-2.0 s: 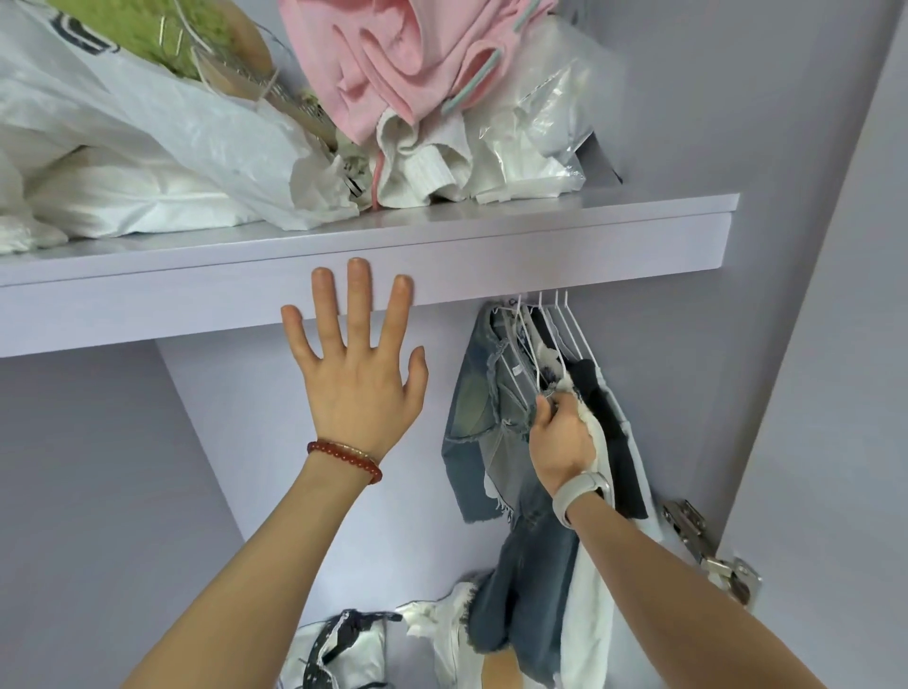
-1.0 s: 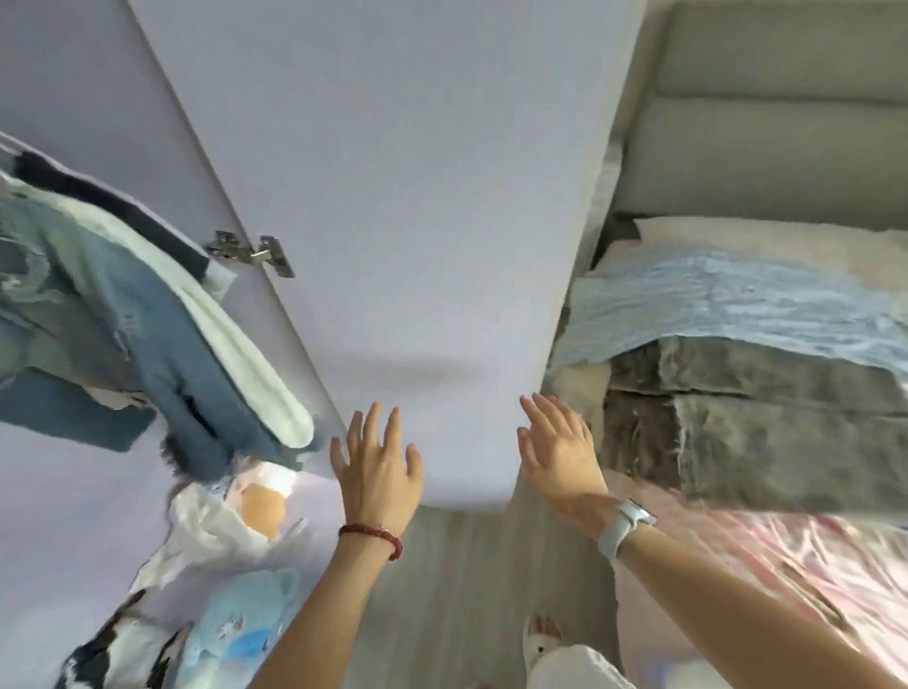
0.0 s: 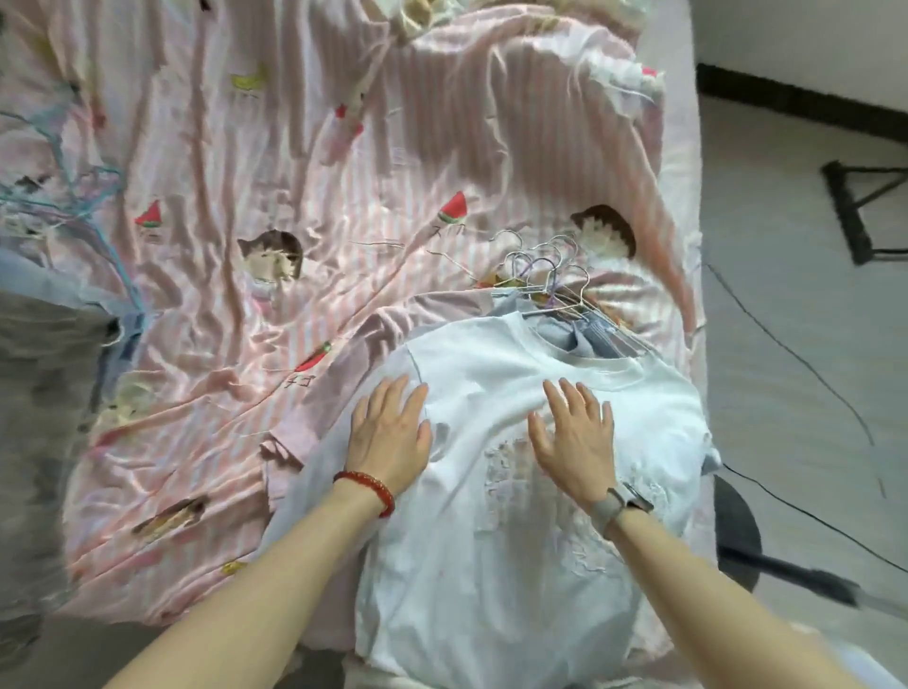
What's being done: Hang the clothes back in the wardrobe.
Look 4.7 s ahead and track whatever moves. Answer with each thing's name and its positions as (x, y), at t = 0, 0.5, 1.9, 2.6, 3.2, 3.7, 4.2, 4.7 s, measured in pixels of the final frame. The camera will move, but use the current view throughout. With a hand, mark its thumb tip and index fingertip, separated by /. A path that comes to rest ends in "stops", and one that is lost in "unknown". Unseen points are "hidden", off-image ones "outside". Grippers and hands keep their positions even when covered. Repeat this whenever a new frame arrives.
white long-sleeved top on hanger: (518, 490) (535, 477) (547, 497) (355, 617) outside hidden hidden hidden
left hand: (425, 413)/(421, 372) (496, 324)/(487, 317) (526, 329)/(523, 312) (16, 586)/(38, 570) unknown
right hand: (531, 415)/(545, 381) (610, 360)/(630, 335) (700, 395)/(699, 408) (306, 427)/(304, 402) outside unknown

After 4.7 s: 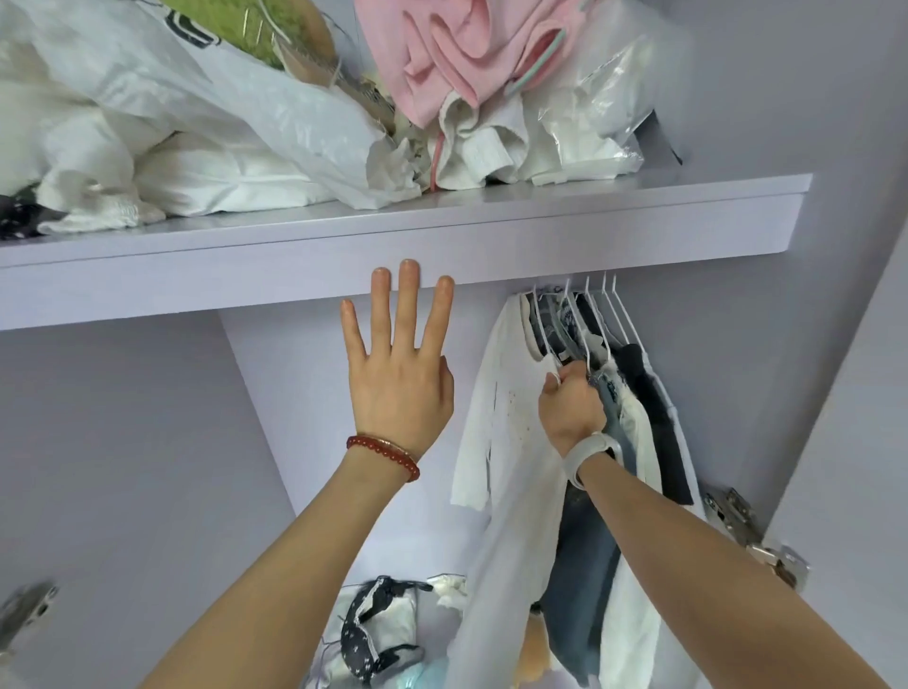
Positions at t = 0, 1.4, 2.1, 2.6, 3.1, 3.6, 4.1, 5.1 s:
white long-sleeved top on hanger: (518, 483) hidden hidden hidden hidden hidden (513, 552) (513, 552)
grey lettered sweater on purple hanger: hidden hidden hidden hidden hidden hidden outside (420, 499)

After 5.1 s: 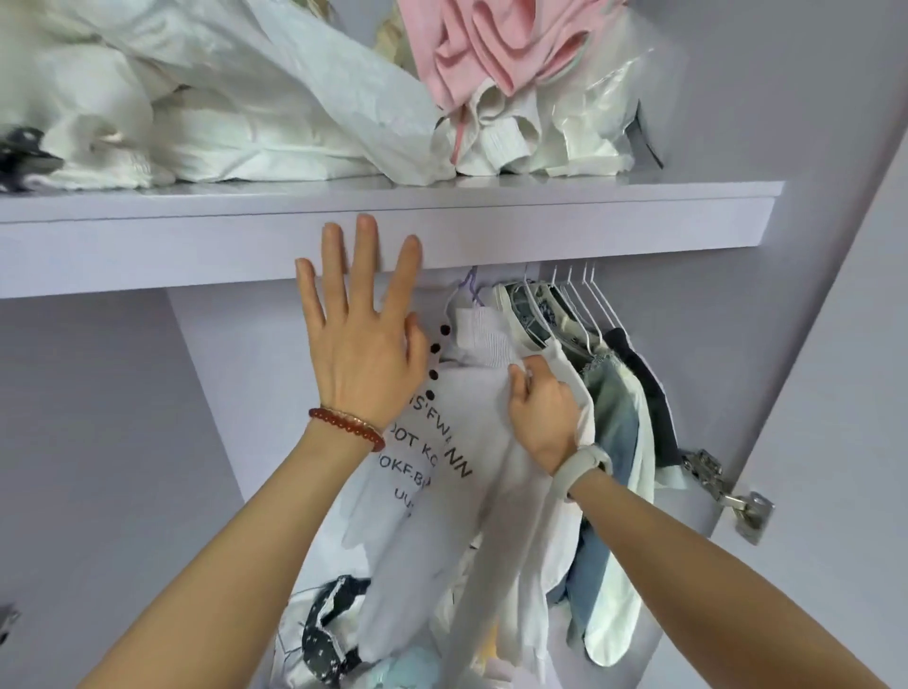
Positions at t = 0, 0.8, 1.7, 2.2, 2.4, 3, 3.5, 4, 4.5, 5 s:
grey lettered sweater on purple hanger: (440, 476) (495, 453) stops
left hand: (399, 311)/(406, 239) (438, 382)/(435, 315) unknown
right hand: (515, 362)/(521, 356) (570, 441)/(574, 403) unknown

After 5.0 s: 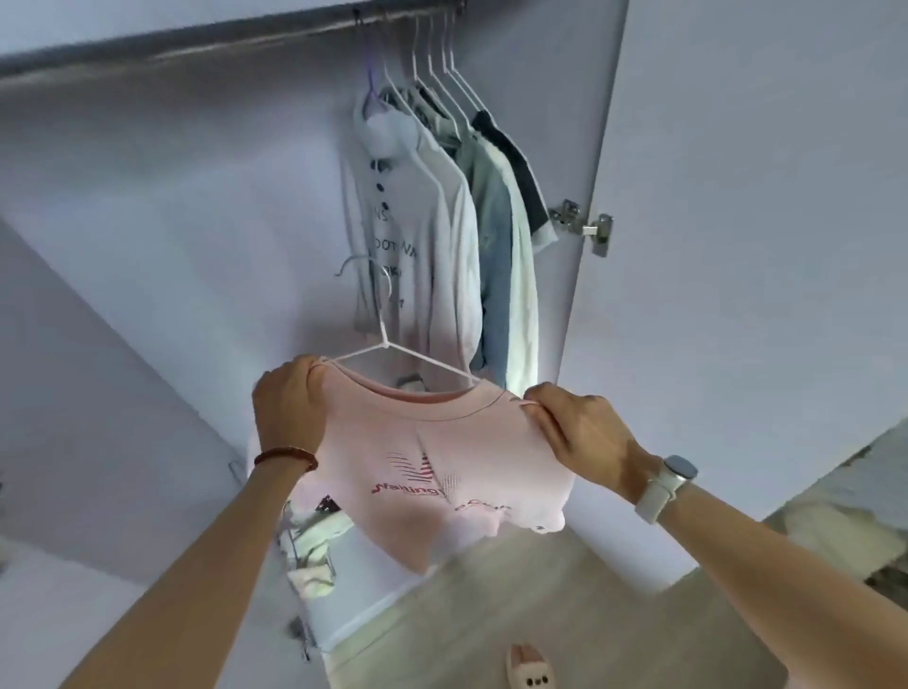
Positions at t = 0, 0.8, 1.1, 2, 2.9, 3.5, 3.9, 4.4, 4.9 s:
pink printed T-shirt on hanger: (426, 462) (361, 260) (393, 269) (404, 266) stops
left hand: (305, 365)/(312, 363) (234, 114)/(191, 4) (235, 125)/(193, 5) (524, 461)/(527, 428) unknown
right hand: (528, 396)/(528, 397) (401, 121)/(407, 135) (399, 146)/(405, 157) (659, 481)/(664, 439) unknown

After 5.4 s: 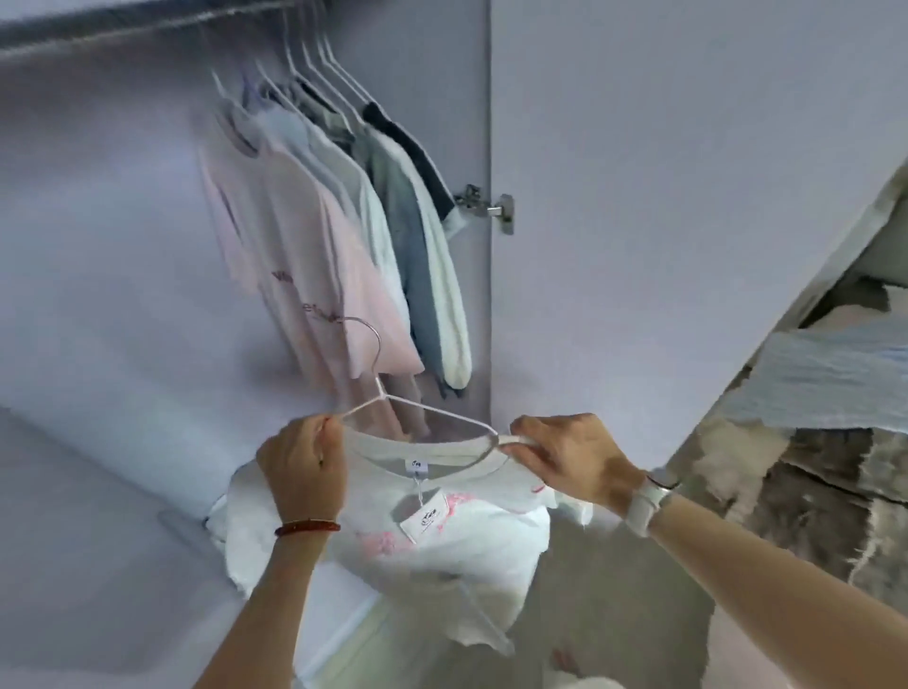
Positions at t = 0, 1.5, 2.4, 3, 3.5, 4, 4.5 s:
pale paw-print T-shirt on hanger: (426, 526) (316, 291) stops
left hand: (326, 418)/(331, 426) (255, 276)/(234, 235) outside outside outside outside outside
right hand: (504, 444)/(510, 432) (374, 258)/(360, 228) outside unknown

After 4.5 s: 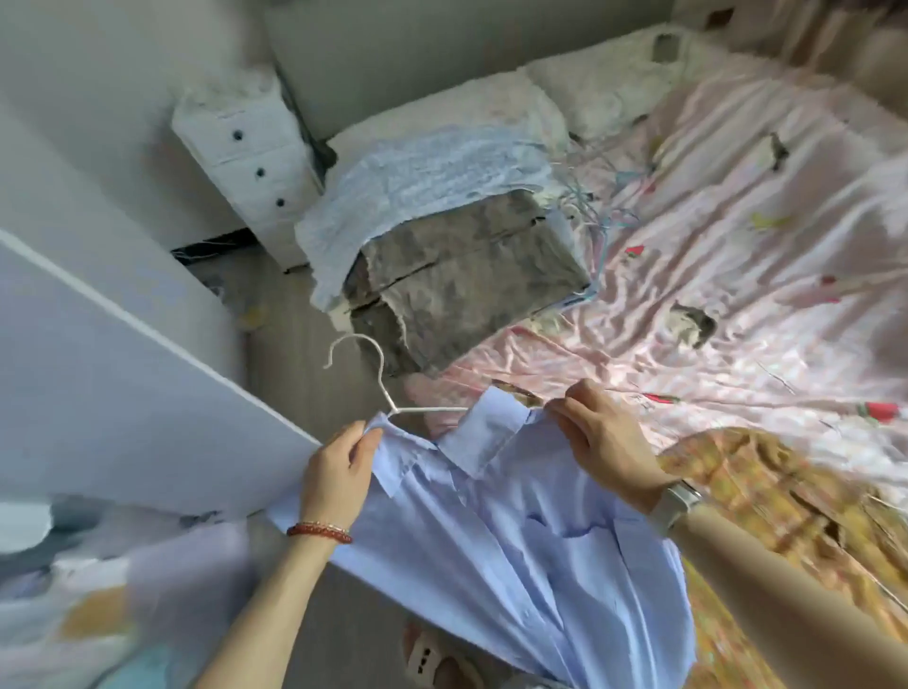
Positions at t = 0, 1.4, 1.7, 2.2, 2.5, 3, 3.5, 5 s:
blue collared shirt on hanger: (525, 547) outside outside outside outside outside hidden hidden
orange plaid shirt on hanger: (794, 554) (794, 554) (794, 554) (794, 554) (794, 554) (794, 554) (794, 554) (644, 549)

